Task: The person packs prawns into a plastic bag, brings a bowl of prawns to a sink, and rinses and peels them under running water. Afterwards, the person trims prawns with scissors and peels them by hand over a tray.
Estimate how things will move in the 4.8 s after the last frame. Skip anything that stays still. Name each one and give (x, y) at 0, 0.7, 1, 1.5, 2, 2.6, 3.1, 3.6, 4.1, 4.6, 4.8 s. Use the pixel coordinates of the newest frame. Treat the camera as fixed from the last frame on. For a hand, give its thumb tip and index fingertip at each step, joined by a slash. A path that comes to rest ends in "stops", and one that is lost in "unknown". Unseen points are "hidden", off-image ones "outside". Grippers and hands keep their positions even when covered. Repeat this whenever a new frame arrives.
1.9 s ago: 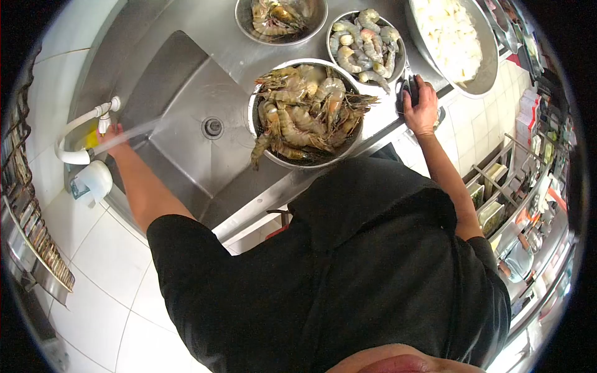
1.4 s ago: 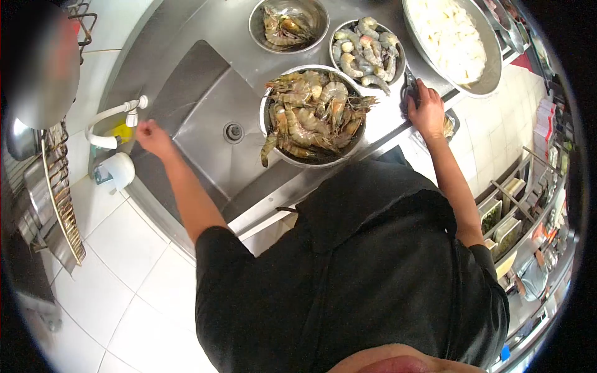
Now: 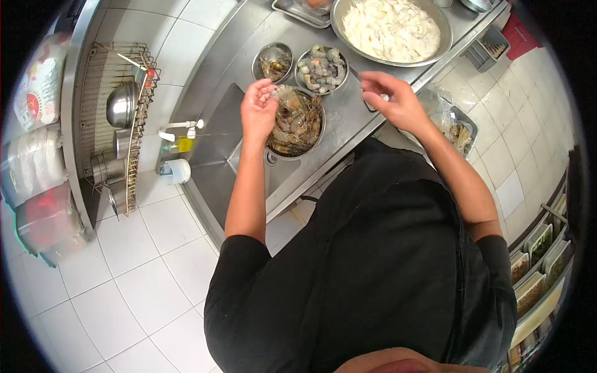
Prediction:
black-handled scissors: (366, 90) (366, 90) (366, 90) (367, 81) (402, 100) (447, 145) (464, 159) (475, 165) (473, 161) stops
raw prawn: (284, 93) (384, 92) (367, 109) (355, 115) (361, 109) (425, 112) (450, 128) (460, 133) stops
left hand: (278, 97)/(272, 81) (373, 93)/(372, 77) (359, 106)/(361, 96) (342, 114)/(343, 104) (346, 109)/(349, 99) (410, 105)/(415, 98) (441, 121)/(445, 115) (454, 127)/(455, 120) stops
right hand: (365, 96)/(361, 77) (395, 105)/(391, 94) (422, 108)/(419, 103) (377, 94)/(375, 86) (415, 117)/(415, 105) (445, 159)/(451, 147) (463, 168)/(466, 163) (476, 170)/(471, 168) (475, 167)/(471, 163) (473, 166)/(469, 165) (472, 165)/(467, 168)

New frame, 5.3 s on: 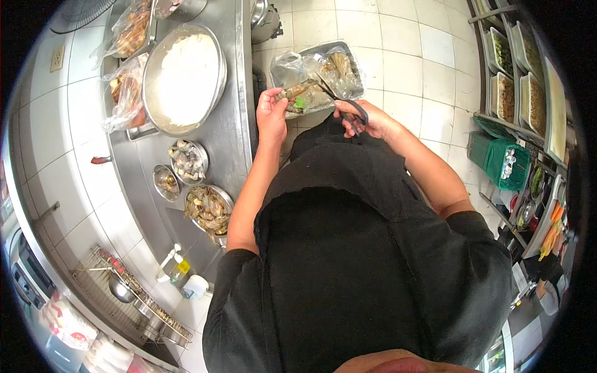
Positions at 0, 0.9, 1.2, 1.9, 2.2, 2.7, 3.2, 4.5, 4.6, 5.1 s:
black-handled scissors: (340, 101) (332, 97) (332, 96) (340, 97) (329, 93) (329, 92) (316, 93) hidden hidden (292, 130)
raw prawn: (295, 90) (290, 92) (292, 90) (279, 82) (281, 78) (273, 75) (275, 76) hidden hidden hidden
left hand: (286, 100)/(280, 89) (279, 101)/(273, 93) (280, 99)/(274, 91) (270, 92)/(262, 84) (270, 88)/(262, 81) (264, 85)/(255, 78) (264, 87)/(255, 80) (176, 214)/(170, 212) (184, 216)/(178, 214) (192, 216)/(183, 213)
right hand: (338, 102)/(341, 116) (332, 101)/(334, 115) (329, 94)/(332, 111) (343, 92)/(340, 113) (331, 85)/(329, 107) (330, 87)/(328, 110) (311, 91)/(314, 105) (332, 110)/(341, 114) (333, 112)/(344, 116) (285, 140)/(283, 129)

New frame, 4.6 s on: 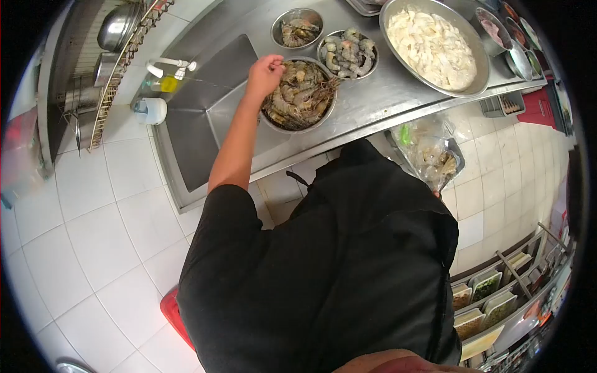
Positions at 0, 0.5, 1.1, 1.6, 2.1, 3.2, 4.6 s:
black-handled scissors: hidden (430, 169) (393, 98) (399, 100) (405, 101) stops
raw prawn: hidden hidden (275, 59) (394, 85) (438, 129) (443, 139) (440, 149)
left hand: (282, 67)/(280, 57) (287, 77)/(286, 64) (263, 58)/(262, 51) (385, 79)/(388, 70) (436, 125)/(438, 122) (445, 135)/(446, 133) (443, 149)/(445, 150)
right hand: (435, 188)/(430, 195) (422, 166)/(429, 160) (405, 112)/(408, 105) (395, 94)/(392, 89) (441, 139)/(441, 137) (479, 171)/(481, 162) (450, 151)/(450, 149)

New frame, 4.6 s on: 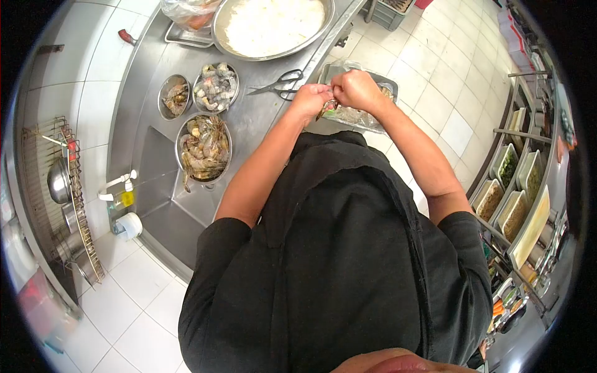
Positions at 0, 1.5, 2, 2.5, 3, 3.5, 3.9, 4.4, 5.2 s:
raw prawn: (330, 96) (346, 90) (340, 82) (331, 83) (335, 81) (341, 83) (339, 87) (344, 89) (344, 87)
left hand: (334, 94)/(338, 93) (338, 88)/(342, 81) (343, 85)/(337, 76) (333, 79)/(329, 70) (336, 78)/(334, 68) (338, 82)/(340, 77) (339, 84)/(339, 80) (342, 88)/(345, 83) (339, 85)/(343, 78)
right hand: (338, 90)/(339, 88) (353, 85)/(346, 83) (354, 83)/(348, 80) (372, 83)/(367, 78) (378, 78)/(375, 75) (352, 82)/(353, 76) (350, 85)/(349, 78) (356, 81)/(353, 84) (359, 88)/(359, 81)

